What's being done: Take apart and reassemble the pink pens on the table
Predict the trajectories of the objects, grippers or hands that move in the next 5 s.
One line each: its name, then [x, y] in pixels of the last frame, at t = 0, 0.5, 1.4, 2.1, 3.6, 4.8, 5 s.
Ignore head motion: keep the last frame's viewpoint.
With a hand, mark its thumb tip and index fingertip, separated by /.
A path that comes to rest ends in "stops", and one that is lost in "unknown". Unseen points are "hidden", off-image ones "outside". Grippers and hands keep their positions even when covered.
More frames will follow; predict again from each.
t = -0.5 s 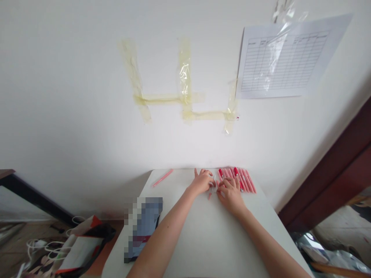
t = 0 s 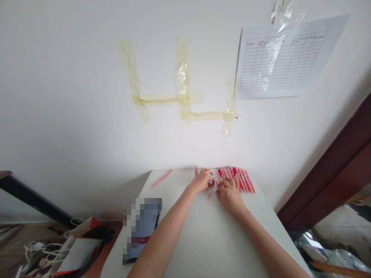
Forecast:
white pen refill: [212, 190] [219, 195] [220, 197] [208, 182] [207, 187] [204, 183] [204, 183]
left hand: [209, 185]/[213, 187] [206, 179]/[210, 182] [215, 205]/[216, 197] [208, 190]/[207, 182] [203, 187]/[205, 188] [198, 186]/[201, 185] [198, 185]/[201, 185]
right hand: [219, 191]/[217, 193] [221, 186]/[220, 187] [227, 182]/[227, 183] [231, 181]/[230, 180] [220, 186]/[219, 186] [217, 189]/[221, 189] [216, 189]/[220, 190]

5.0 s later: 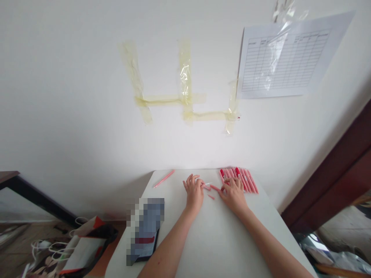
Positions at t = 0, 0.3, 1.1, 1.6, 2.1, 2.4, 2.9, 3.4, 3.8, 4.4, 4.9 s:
white pen refill: [206, 184] [206, 183] [208, 184] [209, 188] [208, 185] [209, 187] [208, 185] [212, 178] stops
left hand: [201, 186]/[204, 185] [200, 185]/[202, 185] [201, 185]/[204, 186] [207, 188]/[208, 189] [204, 186]/[205, 183] [206, 187]/[208, 188] [205, 186]/[206, 185] [201, 187]/[202, 179] [201, 188]/[204, 184] [202, 188]/[205, 184] [205, 191]/[212, 187]
right hand: [219, 189]/[223, 191] [222, 186]/[225, 187] [224, 185]/[224, 186] [220, 189]/[219, 188] [222, 187]/[221, 186] [220, 188]/[220, 187] [222, 187]/[221, 187] [222, 187]/[224, 188] [221, 188]/[224, 190] [221, 187]/[225, 189] [215, 196]/[217, 194]

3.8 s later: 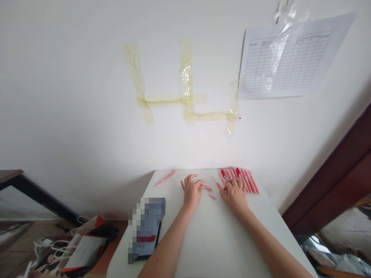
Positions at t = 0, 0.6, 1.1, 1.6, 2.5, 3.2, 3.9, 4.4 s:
small pink pen clicker: [212, 197] [212, 197] [212, 197] [212, 197] [217, 191] stops
left hand: [202, 187]/[204, 184] [203, 188]/[205, 184] [206, 191]/[212, 187] [207, 192]/[212, 193] [207, 190]/[210, 190] [209, 190]/[210, 190] [212, 192]/[212, 192] [213, 191]/[213, 191]
right hand: [222, 188]/[225, 190] [222, 188]/[225, 189] [215, 196]/[217, 194] [215, 197]/[215, 196] [221, 192]/[221, 192] [220, 191]/[221, 191] [219, 191]/[219, 190] [218, 192]/[217, 191]

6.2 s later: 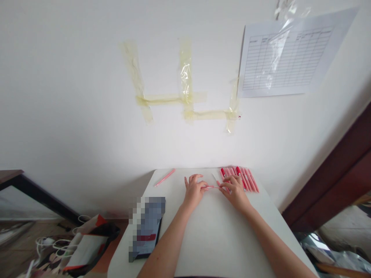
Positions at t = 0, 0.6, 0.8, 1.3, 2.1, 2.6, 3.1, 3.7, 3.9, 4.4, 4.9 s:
left hand: [207, 189]/[208, 187] [210, 192]/[210, 190] [211, 192]/[211, 189] [209, 185]/[210, 184] [209, 188]/[209, 185] [207, 186]/[206, 184] [204, 184]/[203, 181] [204, 186]/[205, 184] [206, 187]/[206, 185] stops
right hand: [221, 188]/[220, 187] [219, 189]/[218, 187] [220, 188]/[217, 186] [223, 186]/[221, 181] [222, 187]/[224, 188] [227, 183]/[226, 182] [231, 182]/[229, 180] [229, 183]/[227, 181] [226, 184]/[224, 182] stops

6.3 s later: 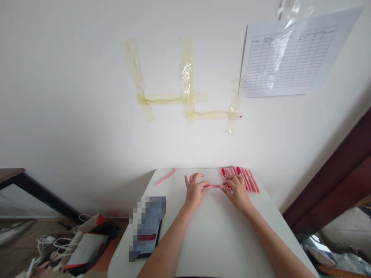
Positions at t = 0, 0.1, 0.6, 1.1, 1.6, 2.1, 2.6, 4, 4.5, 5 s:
pink pen front section: [219, 186] [218, 187] [219, 187] [219, 187] [219, 186] [219, 187] [219, 187] [230, 186] [236, 187] [235, 188]
pink pen barrel: [208, 186] [208, 186] [209, 186] [208, 186] [208, 187] [210, 188] [209, 187] [230, 172] [245, 177] [249, 180]
left hand: [209, 188]/[209, 187] [209, 188]/[209, 187] [209, 188]/[209, 187] [209, 188]/[210, 187] [208, 189]/[210, 184] [209, 190]/[210, 188] [208, 189]/[210, 188] [206, 186]/[203, 174] [205, 189]/[205, 183] [206, 189]/[205, 183]
right hand: [222, 187]/[223, 187] [222, 187]/[223, 186] [222, 188]/[223, 186] [222, 188]/[223, 187] [223, 186]/[223, 185] [224, 185]/[224, 189] [222, 187]/[223, 189] [230, 180]/[229, 173] [252, 173]/[243, 181] [254, 175]/[249, 186]

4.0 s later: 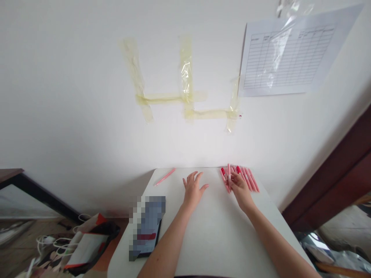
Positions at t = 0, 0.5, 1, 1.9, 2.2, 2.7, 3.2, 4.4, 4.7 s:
pink pen barrel: [229, 171] [244, 176] [248, 179] [247, 180] [247, 180] [247, 177] [243, 171] [230, 171] [230, 172]
left hand: [206, 185]/[203, 174] [205, 188]/[205, 183] stops
right hand: [229, 179]/[229, 173] [251, 172]/[242, 180] [253, 174]/[249, 185] [252, 174]/[248, 185] [252, 174]/[248, 185] [256, 173]/[246, 184] [238, 181]/[236, 169] [236, 177]/[234, 179] [236, 177]/[235, 176]

